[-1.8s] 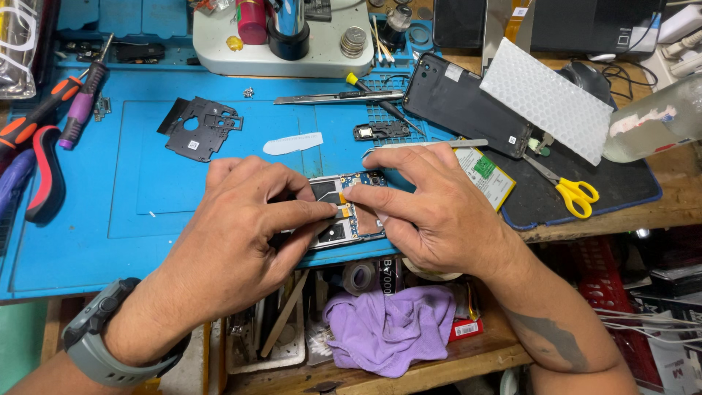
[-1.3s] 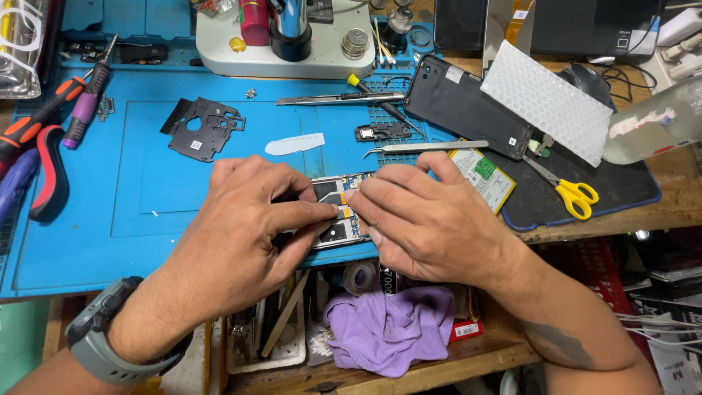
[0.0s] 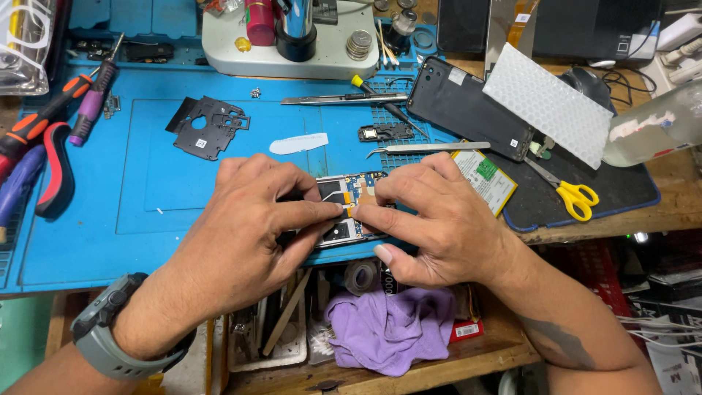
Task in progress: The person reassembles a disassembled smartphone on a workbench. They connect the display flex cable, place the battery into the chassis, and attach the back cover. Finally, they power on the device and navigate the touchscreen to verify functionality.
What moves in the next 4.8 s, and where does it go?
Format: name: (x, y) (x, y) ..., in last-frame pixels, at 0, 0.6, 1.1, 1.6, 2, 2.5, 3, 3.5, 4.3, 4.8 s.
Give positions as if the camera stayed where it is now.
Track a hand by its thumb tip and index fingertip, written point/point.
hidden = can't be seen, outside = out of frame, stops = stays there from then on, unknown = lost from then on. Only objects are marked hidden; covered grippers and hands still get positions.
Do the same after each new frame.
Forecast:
curved metal tweezers: (430, 147) (430, 147) (430, 147) (430, 147) (430, 147) (430, 147) (430, 147) (430, 147) (413, 151) (500, 181)
left hand: (319, 235)/(335, 214) (320, 236)/(336, 217) (320, 236)/(335, 215) (321, 235)/(337, 214) (321, 235)/(336, 211) (321, 235)/(337, 214) (321, 236)/(337, 214) (325, 235)/(333, 191) (327, 244)/(316, 153) (329, 242)/(320, 181)
right hand: (383, 252)/(360, 212) (388, 256)/(364, 208) (387, 255)/(361, 212) (390, 253)/(359, 210) (390, 251)/(360, 212) (387, 251)/(362, 209) (381, 250)/(358, 208) (383, 243)/(367, 204) (422, 160)/(430, 146) (507, 217)/(499, 190)

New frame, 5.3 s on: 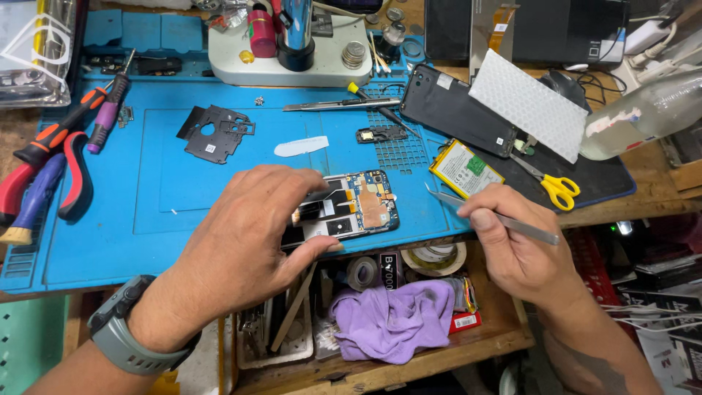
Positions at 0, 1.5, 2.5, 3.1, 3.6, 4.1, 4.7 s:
curved metal tweezers: (494, 217) (399, 254) (405, 270) (405, 269) (435, 256) (405, 231) (385, 249)
left hand: (332, 243)/(320, 185) (335, 248)/(338, 199) (316, 224)/(337, 199) (328, 219)/(335, 199) (328, 222)/(337, 199) (333, 221)/(340, 199) (329, 218)/(329, 208)
right hand: (481, 208)/(472, 210) (369, 265)/(379, 241) (372, 282)/(381, 251) (371, 283)/(377, 252) (397, 243)/(391, 225) (405, 241)/(364, 206) (386, 267)/(363, 215)

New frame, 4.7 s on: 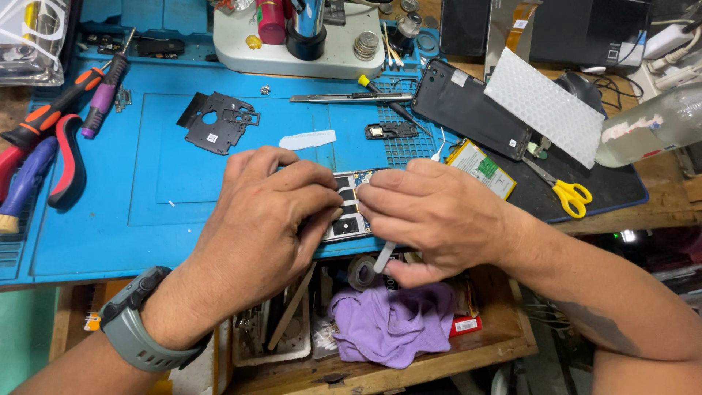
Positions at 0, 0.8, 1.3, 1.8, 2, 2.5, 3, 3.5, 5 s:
opened smartphone chassis: (339, 207) (330, 209) (331, 209) (330, 209) (330, 208) (330, 210) (321, 207) (328, 206) (307, 226)
curved metal tweezers: (388, 249) (394, 240) (388, 242) (390, 242) (390, 242) (385, 243) (372, 237) (511, 168) (544, 160)
yellow-edged phone battery: (483, 170) (483, 170) (483, 170) (483, 170) (483, 170) (483, 170) (483, 170) (483, 170) (340, 221)
left hand: (332, 216)/(333, 205) (296, 273)/(307, 211) (328, 287)/(337, 215) (311, 297)/(328, 215) (312, 298)/(335, 212) (325, 297)/(347, 206) (331, 293)/(340, 205) (341, 291)/(349, 197) (333, 285)/(314, 203)
right hand: (387, 268)/(367, 213) (391, 260)/(364, 209) (388, 264)/(363, 209) (389, 264)/(366, 210) (388, 264)/(365, 210) (385, 270)/(370, 216) (368, 282)/(361, 217) (522, 181)/(518, 163) (372, 275)/(378, 229)

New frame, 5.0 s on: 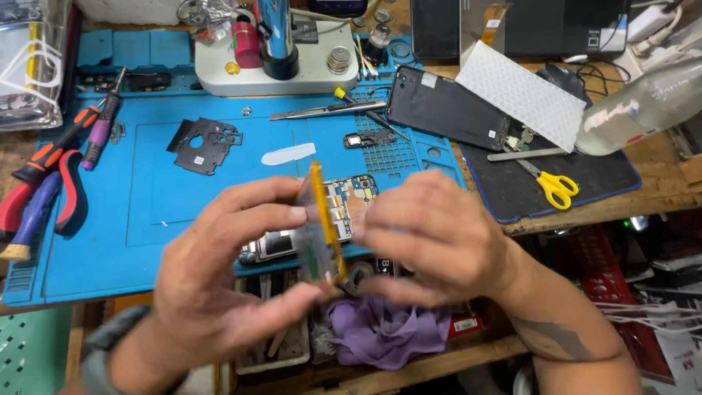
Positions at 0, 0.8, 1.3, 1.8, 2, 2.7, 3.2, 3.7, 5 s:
opened smartphone chassis: (291, 235) (313, 217) stops
yellow-edged phone battery: (318, 228) (304, 218) stops
left hand: (322, 289)/(293, 212) (287, 261)/(292, 214) (287, 264)/(293, 212) (290, 265)/(299, 213) (290, 265)/(297, 215) (317, 279)/(321, 218) (316, 276)/(323, 224) (308, 274)/(324, 230) (323, 289)/(337, 224)
right hand: (361, 278)/(359, 233) (366, 250)/(354, 222) (366, 245)/(355, 222) (373, 243)/(350, 215) (376, 244)/(350, 215) (377, 243)/(350, 219) (376, 243)/(350, 218) (378, 245)/(352, 221) (370, 242)/(353, 215)

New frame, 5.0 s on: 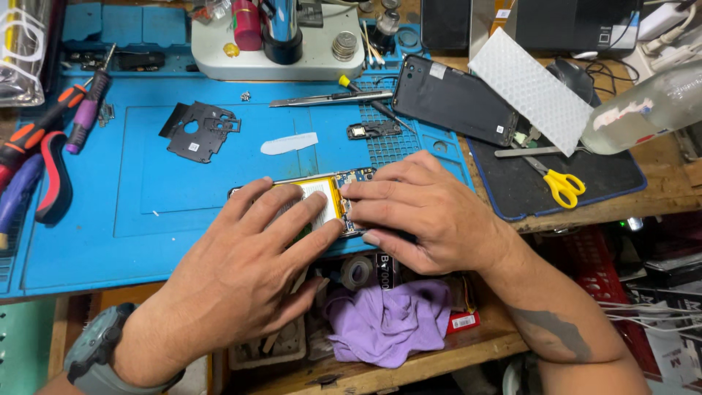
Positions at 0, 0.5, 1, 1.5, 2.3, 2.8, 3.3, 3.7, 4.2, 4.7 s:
opened smartphone chassis: (309, 207) (308, 208) (312, 208) (312, 206) (336, 212) (443, 335) (363, 234) stops
yellow-edged phone battery: (305, 208) (305, 208) (309, 208) (307, 207) (320, 220) (408, 323) (377, 227) (374, 230) stops
left hand: (321, 285)/(338, 219) (321, 283)/(326, 214) (309, 239)/(303, 177) (301, 247)/(315, 166) (336, 274)/(332, 176) outside/(468, 246) (318, 306)/(303, 238) (314, 262)/(323, 240) (320, 258)/(329, 239) (322, 260)/(330, 241)
right hand: (370, 237)/(353, 210) (370, 243)/(350, 207) (377, 225)/(360, 191) (412, 205)/(415, 154) (446, 199)/(411, 114) (396, 283)/(359, 236) (407, 234)/(398, 220) (403, 239)/(391, 223) stops

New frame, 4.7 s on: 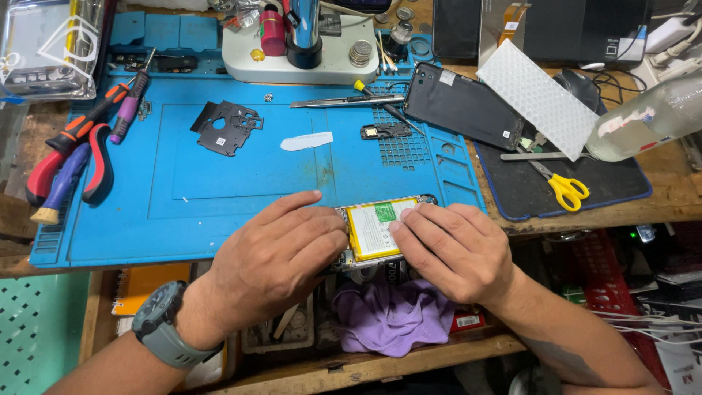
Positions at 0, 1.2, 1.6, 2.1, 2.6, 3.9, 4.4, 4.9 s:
opened smartphone chassis: (371, 233) (370, 223) (366, 214) stops
yellow-edged phone battery: (381, 228) (368, 215) (365, 209) hidden hidden hidden hidden hidden
left hand: (332, 254)/(341, 236) (326, 237)/(338, 224) (333, 226)/(339, 210) stops
right hand: (409, 238)/(397, 222) (397, 249)/(391, 217) (388, 208)/(378, 207) stops

